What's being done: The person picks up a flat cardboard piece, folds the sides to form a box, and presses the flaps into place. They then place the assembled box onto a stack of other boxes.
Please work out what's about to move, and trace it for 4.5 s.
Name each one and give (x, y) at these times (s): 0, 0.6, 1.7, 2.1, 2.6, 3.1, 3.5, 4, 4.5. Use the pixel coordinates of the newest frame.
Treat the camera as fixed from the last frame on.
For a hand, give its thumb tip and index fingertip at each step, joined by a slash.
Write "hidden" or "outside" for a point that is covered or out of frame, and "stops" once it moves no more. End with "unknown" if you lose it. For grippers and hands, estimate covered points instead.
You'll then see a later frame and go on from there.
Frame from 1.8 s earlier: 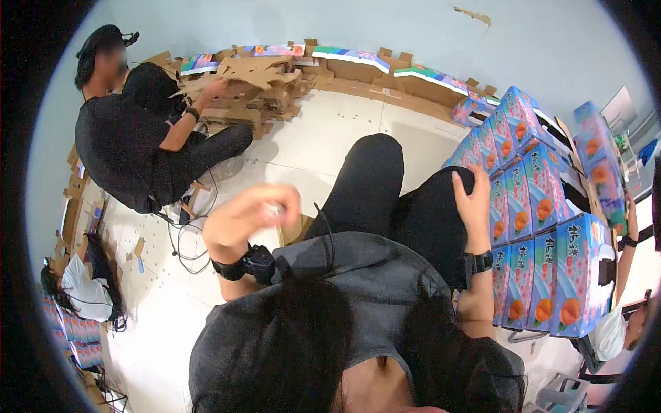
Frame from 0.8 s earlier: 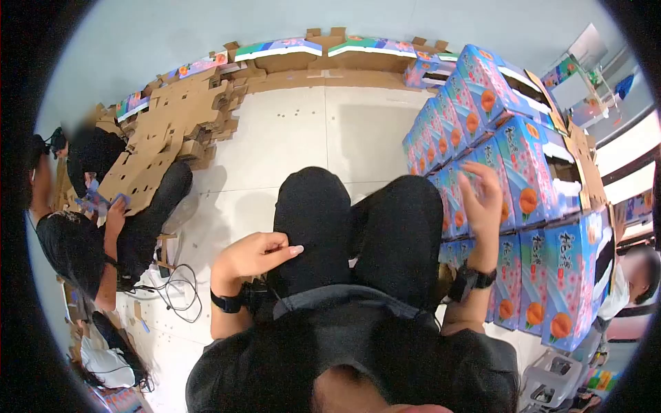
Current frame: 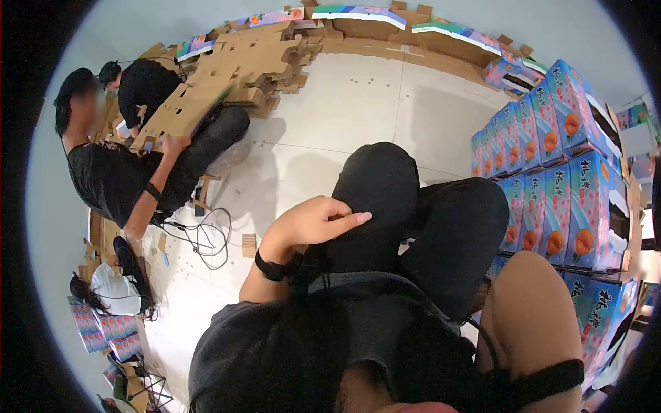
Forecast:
left hand: (365, 219)/(332, 230) (366, 221)/(333, 235) (370, 214)/(350, 238) (370, 211)/(348, 237) (368, 212)/(345, 238) stops

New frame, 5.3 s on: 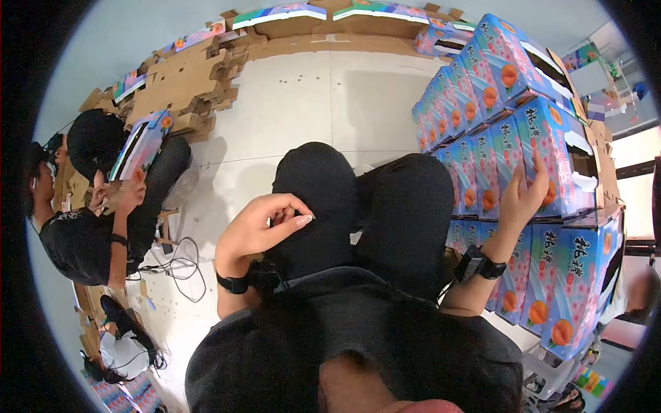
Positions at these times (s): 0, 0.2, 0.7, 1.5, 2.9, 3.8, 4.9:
left hand: (307, 221)/(306, 218) (306, 211)/(304, 216) (306, 198)/(300, 214) (307, 197)/(299, 213) (298, 195)/(294, 212) (307, 206)/(294, 215) (319, 243)/(320, 188)
right hand: (519, 161)/(529, 155) (520, 130)/(539, 117) (514, 94)/(555, 94) (516, 88)/(549, 89) (518, 88)/(549, 91) (446, 112)/(456, 93) (400, 176)/(408, 157)

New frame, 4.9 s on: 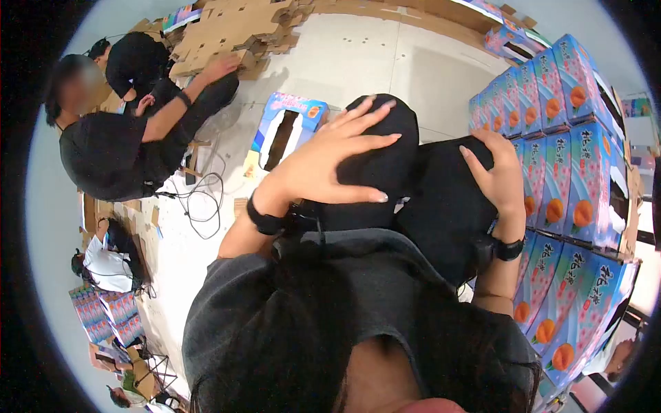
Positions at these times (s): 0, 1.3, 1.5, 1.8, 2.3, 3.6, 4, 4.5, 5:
blue peach-print cardboard box: (286, 134) (289, 137) (289, 137) (294, 129) (301, 111) (509, 98) (527, 105) (577, 131) (594, 114)
left hand: (378, 192)/(396, 133) (310, 159)/(285, 142) (309, 161)/(285, 143) (317, 146)/(290, 130) (318, 132)/(301, 111) (364, 51)/(441, 75) (384, 87)/outside (455, 162)/(452, 74) (465, 145)/(452, 45)
right hand: (467, 151)/(478, 135) (474, 60)/(469, 57) (482, 62)/(475, 59) (507, 71)/(497, 67) (627, 302)/(630, 270) (547, 240)/(620, 185) (555, 247)/(586, 194) (556, 240)/(562, 205) (549, 201)/(601, 193)

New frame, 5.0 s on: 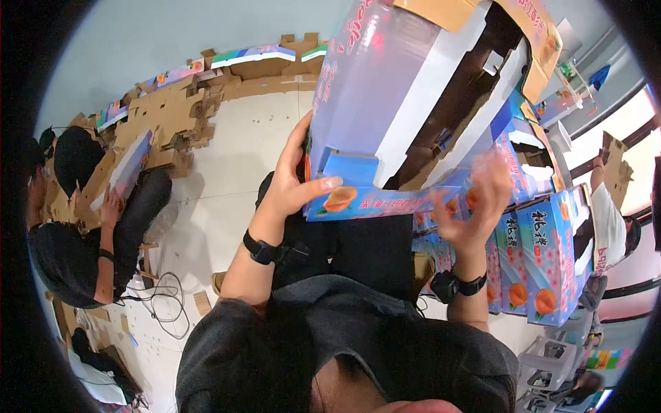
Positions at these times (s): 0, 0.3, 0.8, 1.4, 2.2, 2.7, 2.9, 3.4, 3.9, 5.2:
blue peach-print cardboard box: (434, 108) (426, 106) (411, 94) (468, 62) (528, 121) (525, 136) (524, 138) (516, 135) (520, 141) (520, 141)
left hand: (337, 183)/(316, 114) (334, 171)/(319, 111) (337, 146)/(319, 109) (290, 130)/(308, 118) (312, 142)/(327, 145) (324, 148)/(332, 152) (330, 153)/(334, 157) (339, 168)/(337, 165) (341, 194)/(339, 186) (352, 192)/(346, 187)
right hand: (435, 192)/(471, 160) (401, 214)/(413, 184) (399, 201)/(409, 171) (435, 133)/(464, 99) (531, 114)/(549, 117) (521, 138)/(534, 141) (522, 141)/(535, 143) (484, 104)/(491, 66) (415, 135)/(405, 123) (418, 156)/(424, 150)

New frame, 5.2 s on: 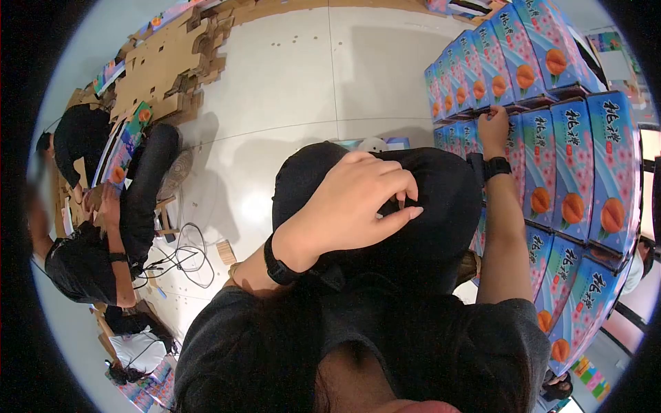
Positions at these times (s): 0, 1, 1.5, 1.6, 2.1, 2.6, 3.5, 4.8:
left hand: (414, 212)/(405, 202) (390, 195)/(396, 173) (387, 190)/(396, 167) (388, 190)/(397, 166) (388, 186)/(397, 162) (384, 175)/(395, 163) (400, 195)/(413, 188) (398, 203)/(401, 187)
right hand: (484, 113)/(492, 107) (465, 62)/(462, 36) (453, 48)/(460, 37) (453, 46)/(459, 34) (453, 48)/(465, 36) (444, 38)/(465, 37) (440, 60)/(437, 70) outside

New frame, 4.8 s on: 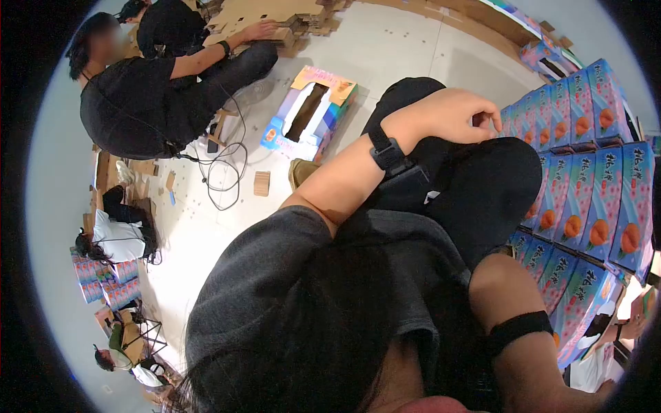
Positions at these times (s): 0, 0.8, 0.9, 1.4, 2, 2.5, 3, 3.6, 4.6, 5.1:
blue peach-print cardboard box: (309, 114) (309, 114) (309, 114) (309, 114) (312, 115) (320, 108) (357, 90) (620, 105) (587, 182) (559, 165)
left hand: (491, 137)/(493, 130) (490, 145)/(492, 140) (491, 160)/(495, 154) (348, 46)/(350, 41) (327, 148)/(307, 117) (339, 134)/(315, 120) (344, 74)/(354, 87) (474, 235)/(488, 99) (364, 244)/(269, 203) (354, 218)/(364, 79)
right hand: outside (515, 341)/(536, 315) (536, 222)/(548, 209) (519, 158)/(530, 140) (519, 141)/(526, 134) (514, 137)/(523, 126) (519, 160)/(531, 140) (592, 277)/(616, 169) (604, 282)/(614, 223) (591, 243)/(592, 178)

